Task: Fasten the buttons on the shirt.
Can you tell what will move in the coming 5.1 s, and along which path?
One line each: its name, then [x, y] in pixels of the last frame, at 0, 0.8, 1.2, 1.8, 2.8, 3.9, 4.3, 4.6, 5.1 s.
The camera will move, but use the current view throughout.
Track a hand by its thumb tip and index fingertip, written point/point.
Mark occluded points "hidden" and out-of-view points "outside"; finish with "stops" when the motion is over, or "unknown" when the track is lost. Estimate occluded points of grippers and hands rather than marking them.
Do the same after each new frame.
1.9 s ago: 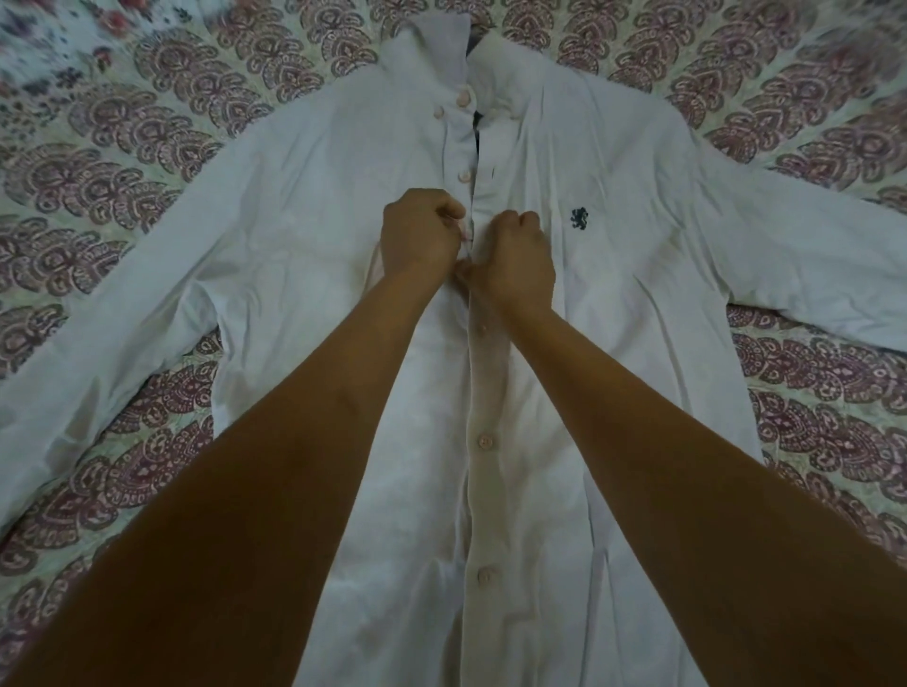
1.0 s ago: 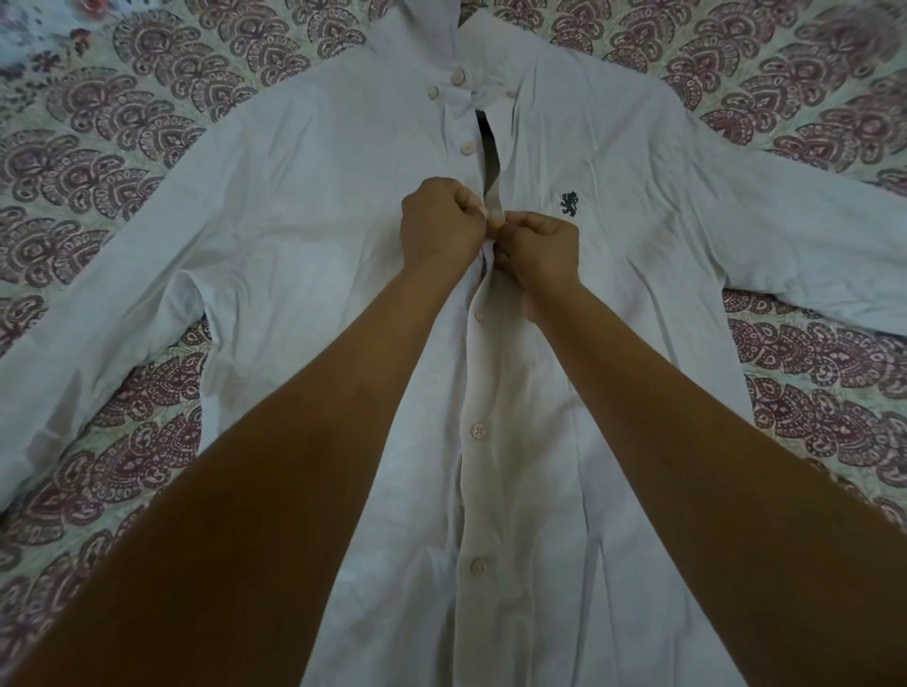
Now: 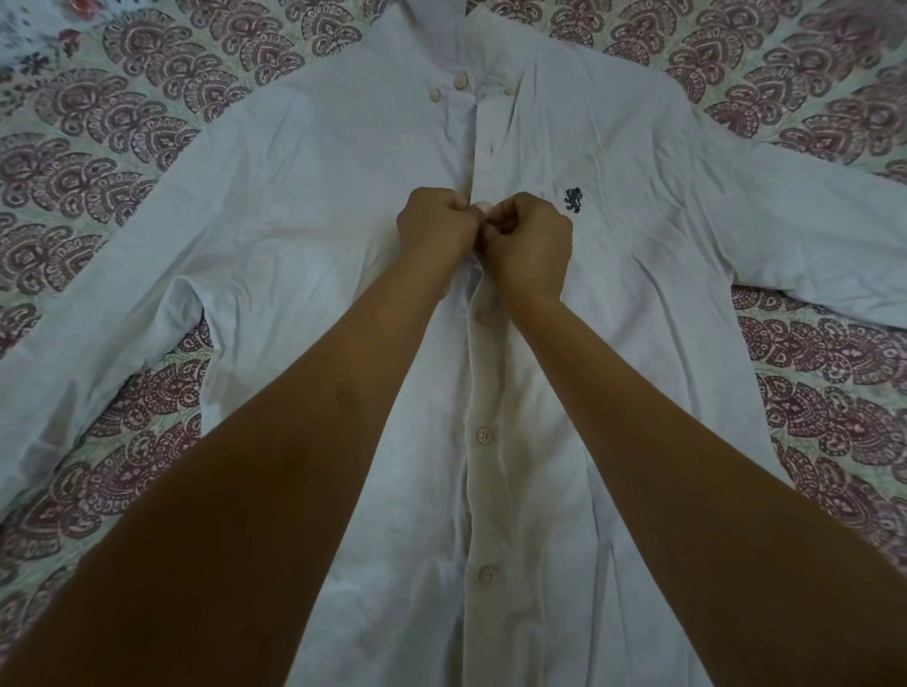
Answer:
left hand: [487, 205]/[476, 226] [468, 214]/[476, 223] [442, 193]/[448, 184] [452, 167]/[467, 153] [472, 158]/[475, 151] [460, 171]/[475, 151] [464, 152]/[470, 151] [464, 156]/[472, 149] [457, 144]/[463, 136]
right hand: [484, 216]/[487, 223] [483, 224]/[482, 243] [488, 189]/[500, 201] [492, 149]/[508, 136] [501, 178]/[486, 177] [479, 160]/[479, 161] [479, 154]/[477, 158] [470, 160]/[472, 167] [483, 167]/[486, 172]

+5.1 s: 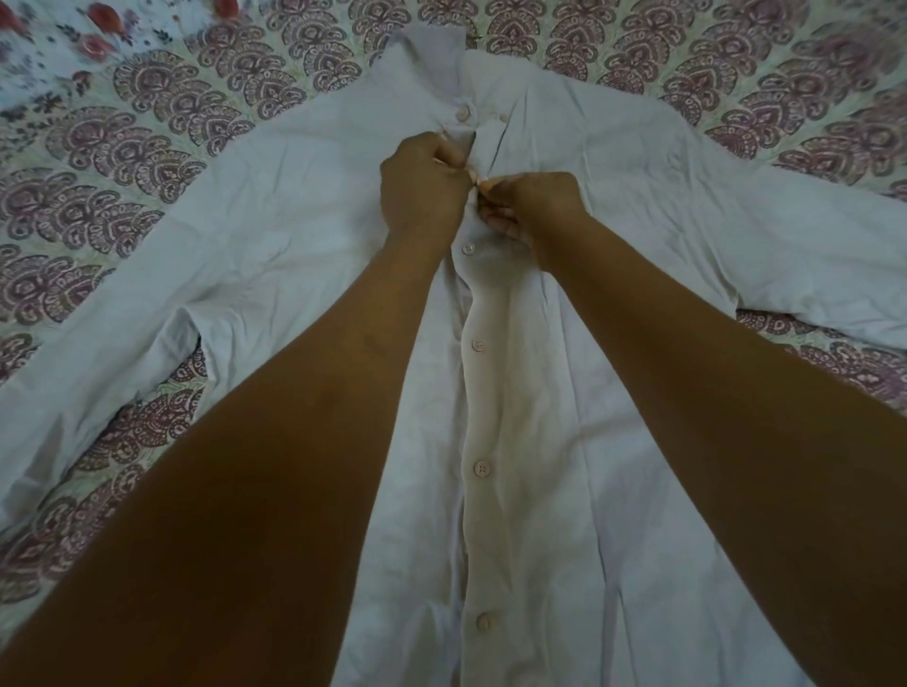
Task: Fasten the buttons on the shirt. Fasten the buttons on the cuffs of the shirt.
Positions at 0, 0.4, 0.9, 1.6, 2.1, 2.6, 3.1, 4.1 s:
white long-sleeved shirt: [479, 446] [473, 476] [473, 476] [473, 476] [473, 476] [505, 401] [472, 442] [420, 447]
left hand: [453, 172]/[459, 164] [477, 308]/[469, 287] outside unknown
right hand: [479, 194]/[482, 199] [559, 329]/[583, 275] outside unknown

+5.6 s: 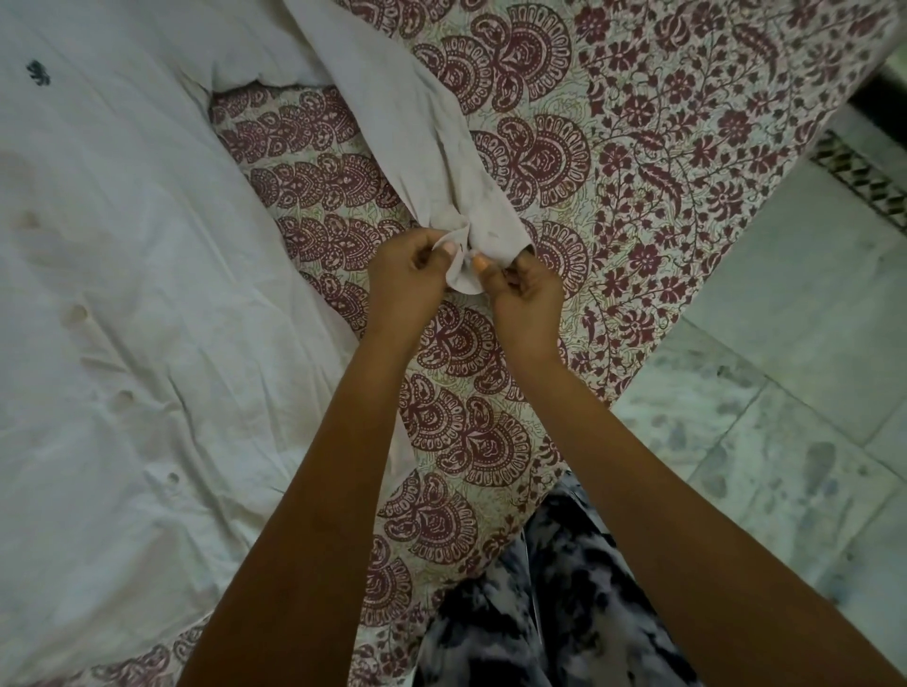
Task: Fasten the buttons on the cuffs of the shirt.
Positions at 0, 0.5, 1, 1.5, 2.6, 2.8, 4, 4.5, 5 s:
left hand: [447, 244]/[458, 235] [445, 248]/[467, 238] [454, 256]/[455, 252] [467, 262]/[467, 252] [474, 279]/[467, 255] [463, 277]/[460, 256] [447, 276]/[443, 273] [459, 276]/[458, 267] [450, 283]/[449, 279]
right hand: [476, 260]/[477, 251] [472, 249]/[479, 272] [468, 251]/[484, 282] [477, 260]/[489, 284] [461, 282]/[478, 296] [469, 278]/[481, 291] [465, 271]/[480, 295] [467, 275]/[495, 294] [457, 281]/[489, 307]

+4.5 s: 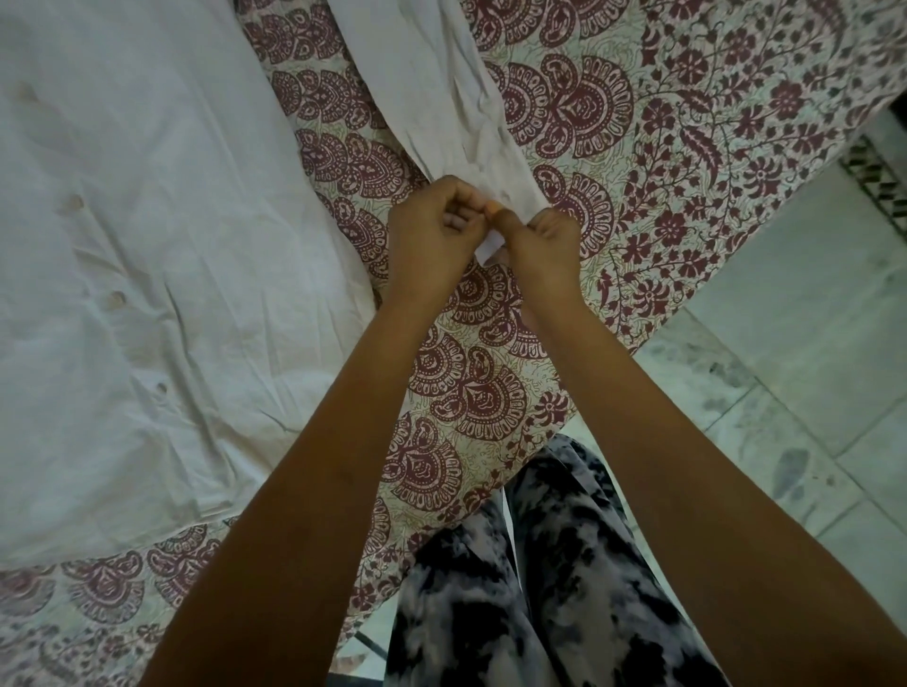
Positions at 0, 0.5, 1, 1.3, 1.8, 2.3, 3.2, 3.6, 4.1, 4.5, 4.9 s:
white long-sleeved shirt: [88, 187] [94, 188] [94, 190] [93, 188] [97, 187] [84, 182] [101, 180] [98, 223] stops
left hand: [483, 213]/[484, 204] [473, 221]/[472, 217] [482, 208]/[481, 202] [477, 194]/[483, 200] [464, 190]/[474, 189] [493, 116]/[500, 102] [516, 131]/[514, 46] [507, 172]/[486, 104] [487, 388]/[428, 264] outside outside
right hand: [491, 215]/[519, 236] [481, 219]/[511, 248] [486, 210]/[486, 217] [498, 200]/[506, 218] [497, 198]/[496, 185] [531, 165]/[582, 167] [680, 94]/[682, 101] [635, 188]/[685, 158] [684, 361]/[710, 266] outside/[537, 607] outside

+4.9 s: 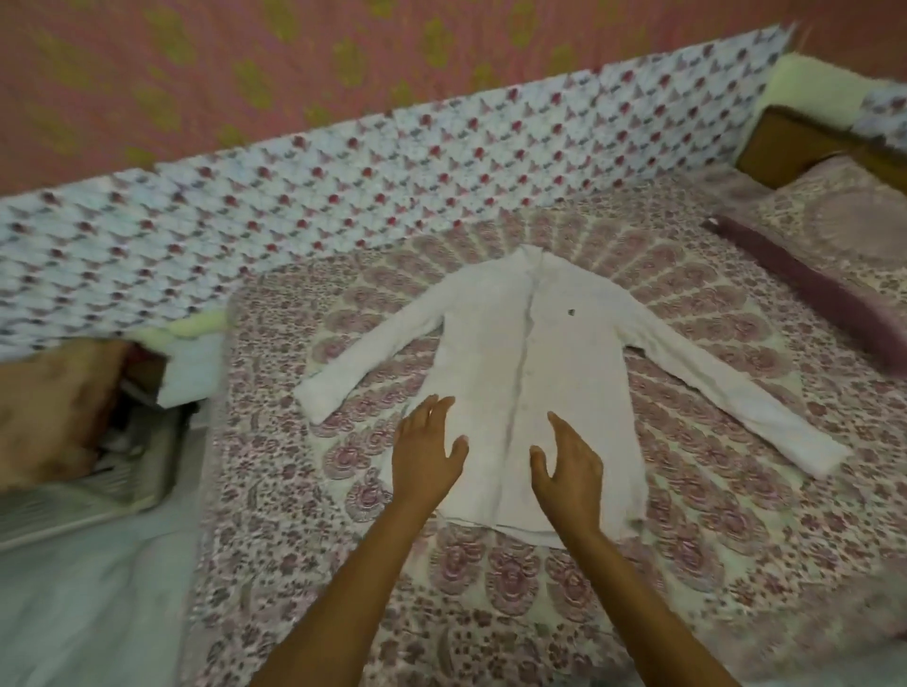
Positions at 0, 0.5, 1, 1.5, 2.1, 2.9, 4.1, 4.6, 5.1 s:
white long-sleeved shirt: [524, 385] [524, 385] [535, 387] [517, 386] [538, 391] stops
left hand: [463, 432]/[450, 395] [310, 419]/[308, 397] [317, 420]/[311, 399] [302, 379]/[311, 382] [311, 425]/[315, 418] [345, 421]/[345, 423] [349, 430]/[357, 428] [357, 427]/[363, 426] [359, 424]/[359, 425]
right hand: [536, 446]/[549, 416] [353, 413]/[369, 394] [349, 434]/[358, 420] [330, 414]/[351, 403] [372, 422]/[371, 423] [355, 423]/[357, 423] [362, 435]/[360, 437] [360, 426]/[364, 430] [362, 430]/[363, 430]

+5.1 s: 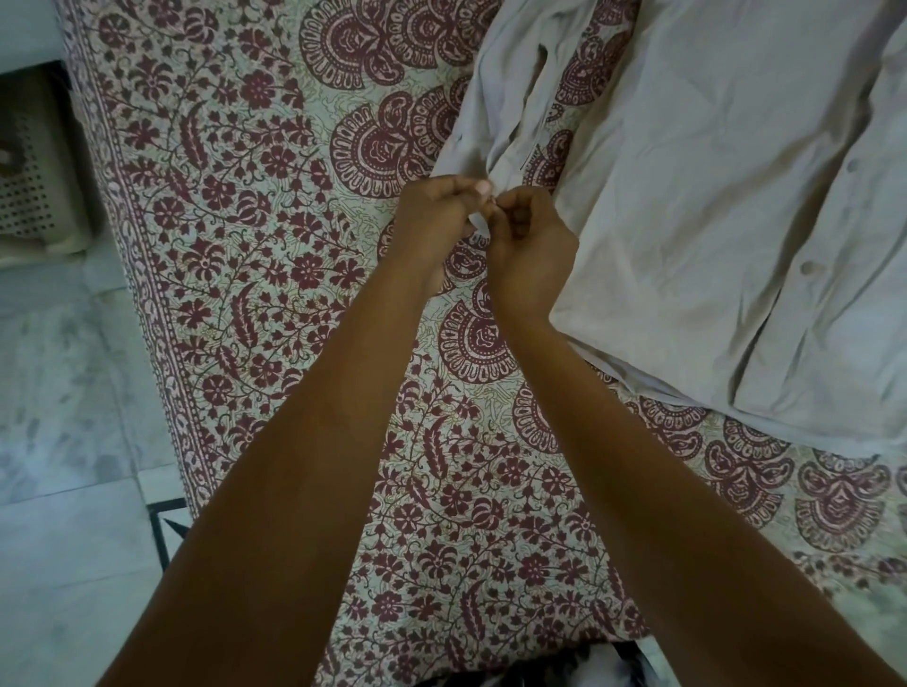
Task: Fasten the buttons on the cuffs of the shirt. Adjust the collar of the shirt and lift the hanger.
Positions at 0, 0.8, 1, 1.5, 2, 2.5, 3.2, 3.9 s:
white long-sleeved shirt: [819, 139] [820, 139] [827, 133] [846, 117] [833, 102] [848, 94] [891, 100] [891, 100]
left hand: [489, 188]/[494, 193] [460, 187]/[459, 186] [421, 167]/[402, 152] [385, 114]/[384, 93] [362, 113]/[343, 133] [336, 147]/[303, 108] [755, 220]/[646, 32] unknown
right hand: [497, 206]/[497, 204] [474, 204]/[474, 196] [485, 197]/[487, 190] [496, 95]/[469, 105] [432, 150]/[419, 137] [435, 150]/[444, 128] outside outside

